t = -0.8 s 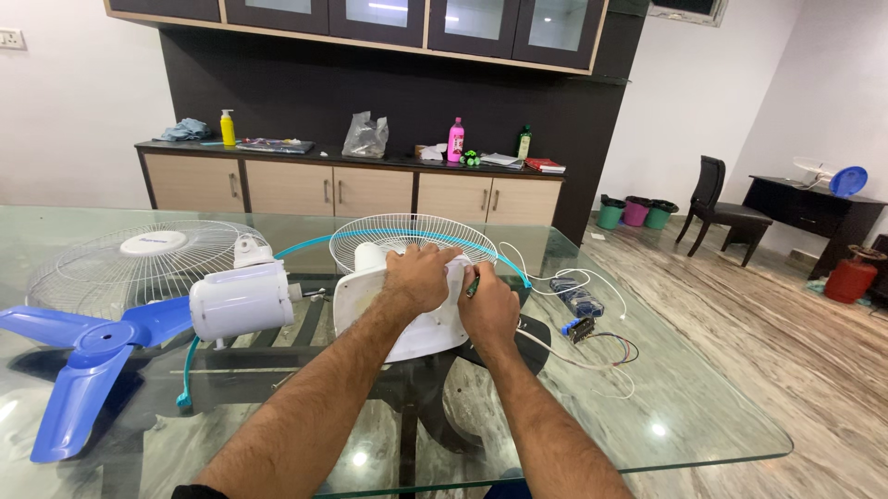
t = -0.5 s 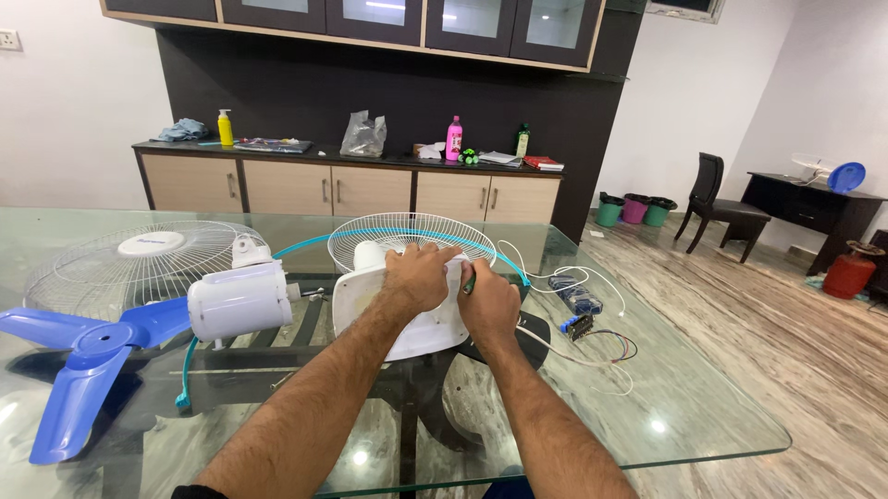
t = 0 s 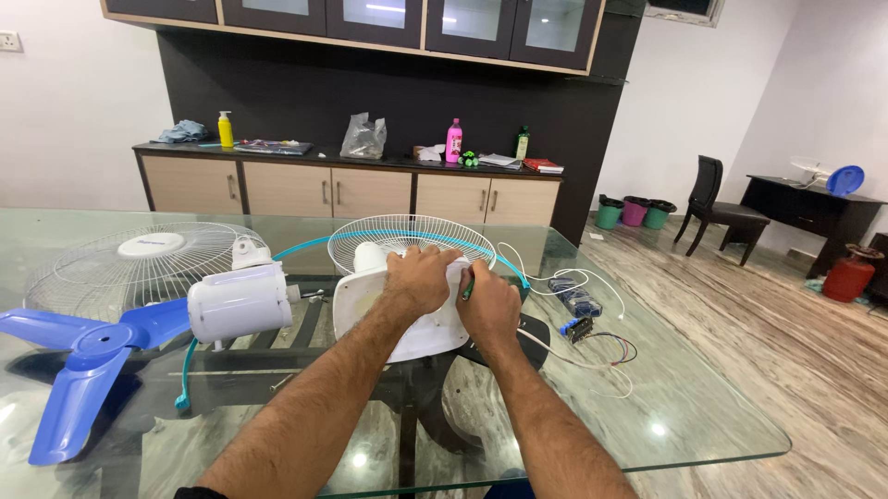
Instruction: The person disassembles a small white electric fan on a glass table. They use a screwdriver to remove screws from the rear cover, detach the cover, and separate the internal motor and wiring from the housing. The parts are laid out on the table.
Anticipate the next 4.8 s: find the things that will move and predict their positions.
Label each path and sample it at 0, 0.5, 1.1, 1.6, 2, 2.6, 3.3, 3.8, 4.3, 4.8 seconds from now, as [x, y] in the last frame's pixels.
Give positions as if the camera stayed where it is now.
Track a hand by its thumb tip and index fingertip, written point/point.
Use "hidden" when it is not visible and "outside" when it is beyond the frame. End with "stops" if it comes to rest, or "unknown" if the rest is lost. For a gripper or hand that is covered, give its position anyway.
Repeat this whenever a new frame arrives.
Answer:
white plastic fan base: [401, 310] [402, 310] [402, 311] [401, 310] [401, 311] [401, 313] [380, 306] [367, 309] stops
green-handled screwdriver: [468, 287] [468, 287] [465, 288] [466, 288] [465, 290] [463, 291] [548, 341] [538, 339] [467, 292] [458, 294]
left hand: [436, 281]/[456, 254] [440, 280]/[457, 255] [444, 275]/[457, 254] [445, 276]/[458, 254] [445, 276]/[458, 254] [445, 277]/[458, 255] [418, 275]/[427, 242] [423, 280]/[418, 249] [427, 277]/[416, 255] [425, 273]/[415, 255]
right hand: [463, 271]/[471, 276] [464, 272]/[474, 279] [463, 273]/[472, 282] [464, 272]/[472, 277] [464, 273]/[473, 277] [466, 274]/[475, 277] [548, 318]/[535, 319] [531, 322]/[530, 329] [460, 292]/[461, 276] [451, 291]/[451, 277]

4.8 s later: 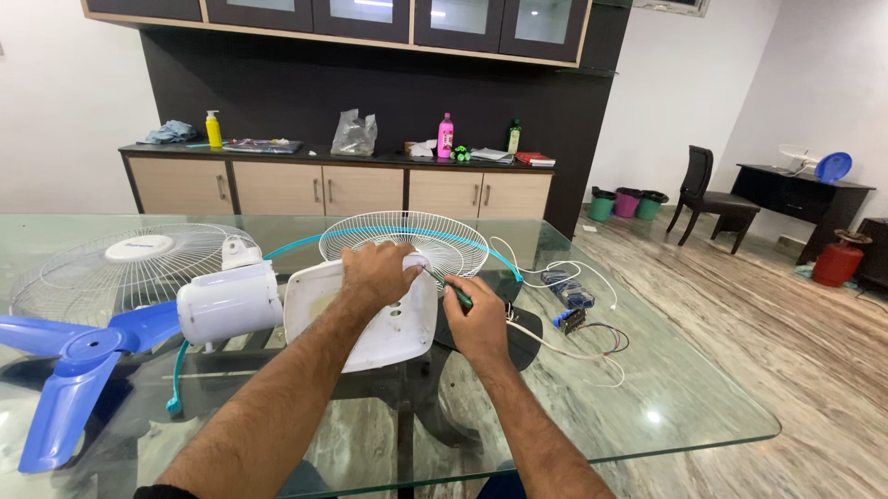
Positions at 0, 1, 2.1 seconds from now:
green-handled screwdriver: [454, 291] [439, 287] [437, 280]

